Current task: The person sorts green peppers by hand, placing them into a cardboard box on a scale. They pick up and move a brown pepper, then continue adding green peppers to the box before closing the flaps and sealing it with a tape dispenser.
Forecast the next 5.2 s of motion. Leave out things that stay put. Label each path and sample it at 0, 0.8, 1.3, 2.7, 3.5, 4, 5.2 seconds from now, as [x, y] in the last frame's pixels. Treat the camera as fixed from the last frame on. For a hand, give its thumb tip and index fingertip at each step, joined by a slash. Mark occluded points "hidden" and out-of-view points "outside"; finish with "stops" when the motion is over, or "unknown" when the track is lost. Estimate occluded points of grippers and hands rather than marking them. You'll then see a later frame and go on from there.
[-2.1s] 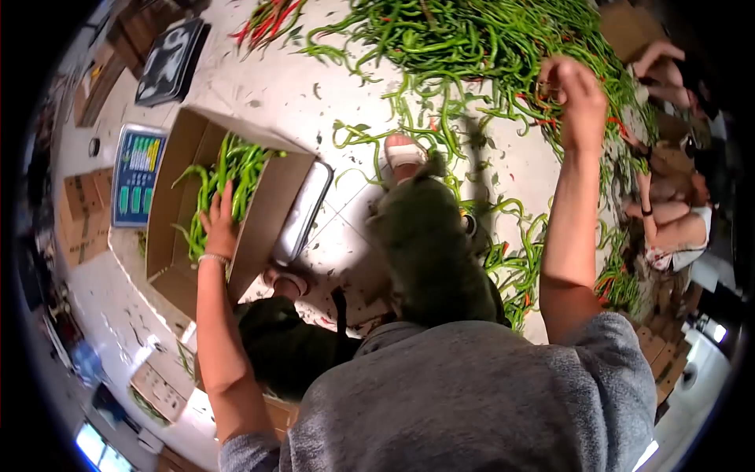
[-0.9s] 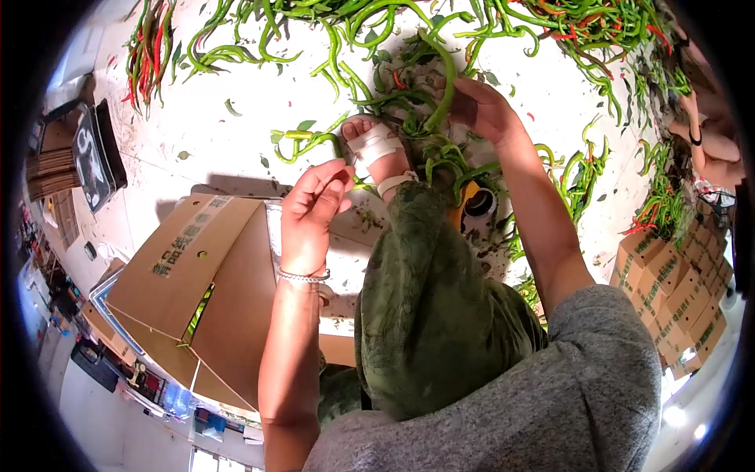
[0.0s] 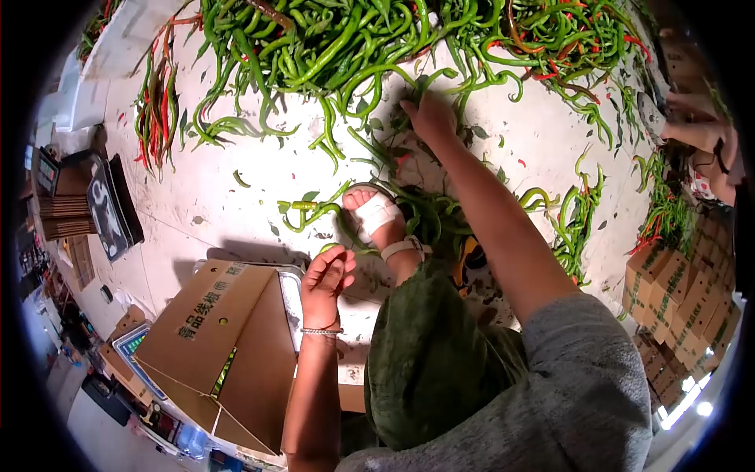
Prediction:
bunch of green peppers: [329, 249] [302, 241] [311, 250] [312, 262] [316, 238] [310, 253] [298, 236]
left hand: [336, 261]/[341, 249] [290, 217]/[299, 197] [293, 230]/[299, 210] [275, 245]/[278, 224] [288, 220]/[291, 211] [280, 240]/[281, 224] [283, 233]/[275, 199]
right hand: [409, 109]/[420, 103] [461, 71]/[471, 49] [439, 151]/[434, 134] [421, 140]/[432, 130] [439, 96]/[453, 86] [433, 72]/[432, 78] [336, 167]/[341, 158]

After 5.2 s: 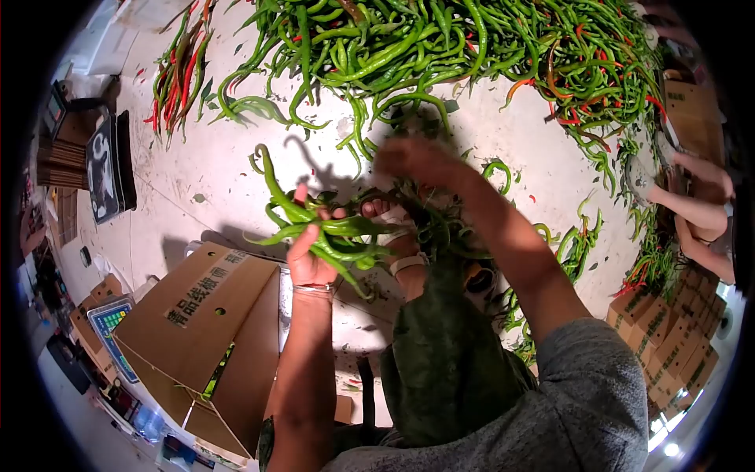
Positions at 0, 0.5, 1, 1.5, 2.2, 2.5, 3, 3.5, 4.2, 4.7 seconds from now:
bunch of green peppers: [319, 234] [318, 242] [309, 253] [204, 375] [195, 339] stops
bunch of curly green peppers: hidden [425, 116] [540, 99] [615, 179] hidden outside outside outside [196, 399] [196, 399]
red-tipped olive pepper: hidden [456, 95] [488, 105] [515, 147] [225, 462] outside [192, 469] outside outside outside
left hand: [313, 227]/[305, 190] [303, 238]/[304, 201] [287, 274]/[282, 227] outside outside/[150, 468] outside outside outside outside outside
right hand: [378, 170]/[379, 163] [416, 127]/[406, 116] [524, 109]/[527, 94] [668, 190]/[656, 160] unknown

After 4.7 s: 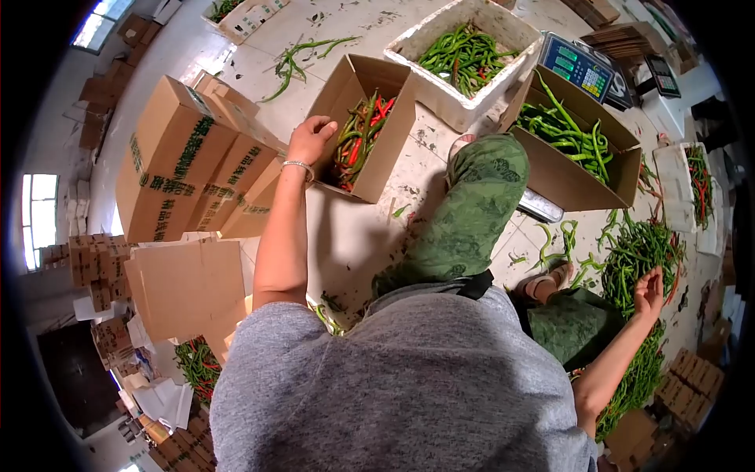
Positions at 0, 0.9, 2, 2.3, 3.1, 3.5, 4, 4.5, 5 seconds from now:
curved brown pepper: [646, 272] [646, 272] [646, 272] [646, 272] [646, 272] [646, 272] [646, 272] [646, 272] [629, 290]
left hand: [333, 124]/[325, 120] [589, 139]/[604, 124] [553, 111]/[559, 105] [583, 116]/[590, 111] [548, 120]/[553, 110] [574, 164]/[590, 170] [559, 140]/[582, 132] [635, 265]/[637, 265] [616, 262]/[615, 264]
right hand: [660, 277]/[658, 268] [658, 282]/[655, 280] [662, 289]/[659, 284] [663, 288]/[660, 283] [661, 295]/[660, 286] [663, 289]/[661, 278] [664, 302]/[665, 289] [656, 277]/[667, 288] [631, 294]/[633, 295]

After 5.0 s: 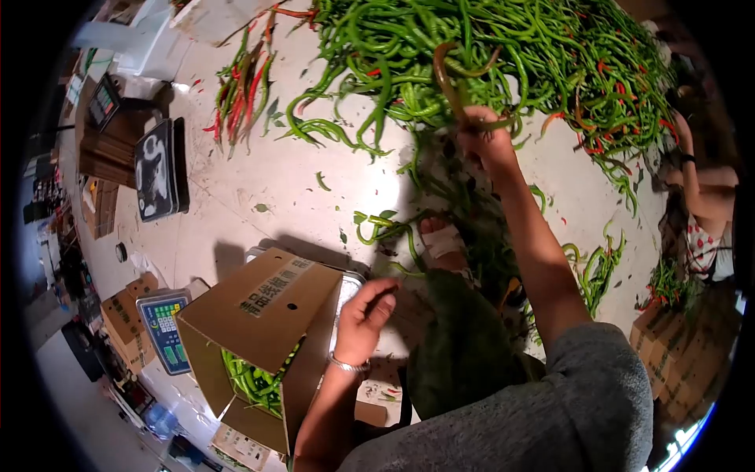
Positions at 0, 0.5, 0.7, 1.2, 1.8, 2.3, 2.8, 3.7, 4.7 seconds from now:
curved brown pepper: [449, 92] [411, 208] [398, 218] [380, 263] [372, 269] [378, 271] [368, 281] [360, 276] [369, 284]
bunch of long green peppers: hidden hidden hidden hidden [459, 190] [458, 167] [416, 153] [371, 148] [357, 132]
left hand: [392, 299]/[396, 284] [427, 219]/[436, 207] [404, 212]/[417, 212] [371, 250]/[378, 250] [357, 254]/[367, 250] [363, 258]/[370, 252] [348, 271]/[357, 264] [338, 264]/[346, 255] [345, 272]/[352, 264]
right hand: [461, 136]/[462, 116] [455, 226]/[447, 210] [466, 217]/[463, 211] [509, 201]/[499, 208] [468, 204]/[471, 198] [481, 190]/[470, 188] [428, 164]/[438, 152] [400, 170]/[392, 147] [378, 154]/[373, 132]

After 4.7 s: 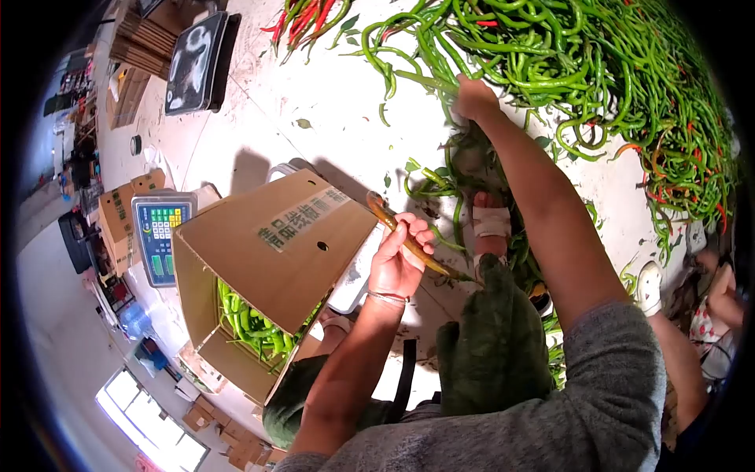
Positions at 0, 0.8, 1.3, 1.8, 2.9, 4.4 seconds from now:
curved brown pepper: [409, 243] outside [191, 445] [191, 431] [181, 437] [169, 449]
bunch of long green peppers: [442, 77] [601, 441] [225, 468] [239, 373] stops
long olive-green pepper: hidden hidden outside [221, 396] [150, 411] [158, 435]
thin olive-green pepper: hidden hidden hidden [209, 389] [131, 401] [176, 424]
left hand: [397, 225]/[408, 218] outside [180, 442]/[173, 439] [184, 439]/[180, 434] [169, 425]/[162, 423] [177, 433]/[172, 418]
right hand: [458, 107]/[460, 82] outside/[612, 463] outside [230, 427]/[221, 410] [183, 424]/[175, 393] [190, 441]/[188, 415]

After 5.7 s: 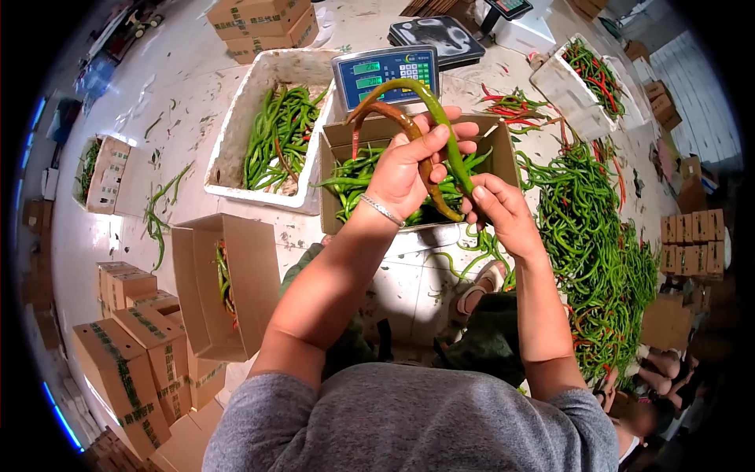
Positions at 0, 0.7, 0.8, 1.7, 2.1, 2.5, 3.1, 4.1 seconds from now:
curved brown pepper: [403, 122] [394, 144] [388, 140] [232, 288] stops
long olive-green pepper: [438, 114] [445, 144] [494, 202] [235, 284] [239, 291] stops
thin olive-green pepper: [478, 210] [459, 260] hidden hidden hidden hidden hidden [566, 304]
cardboard box of red and brown peppers: [224, 286] [224, 286] [224, 286] [220, 287] [224, 295] [222, 310] [236, 286] [220, 278]
left hand: [439, 128]/[453, 114] [455, 200]/[458, 171] [448, 224]/[446, 187] [253, 325]/[246, 326] [253, 326]/[252, 325] [263, 354]/[236, 338] [251, 341]/[258, 333] [250, 336]/[251, 335]
right hand: [478, 189]/[464, 191] [446, 250]/[442, 241] [474, 268]/[468, 261] [590, 332]/[585, 324] [594, 336]/[591, 330] [594, 335]/[589, 328] [589, 328]/[584, 321] [577, 309]/[567, 297]

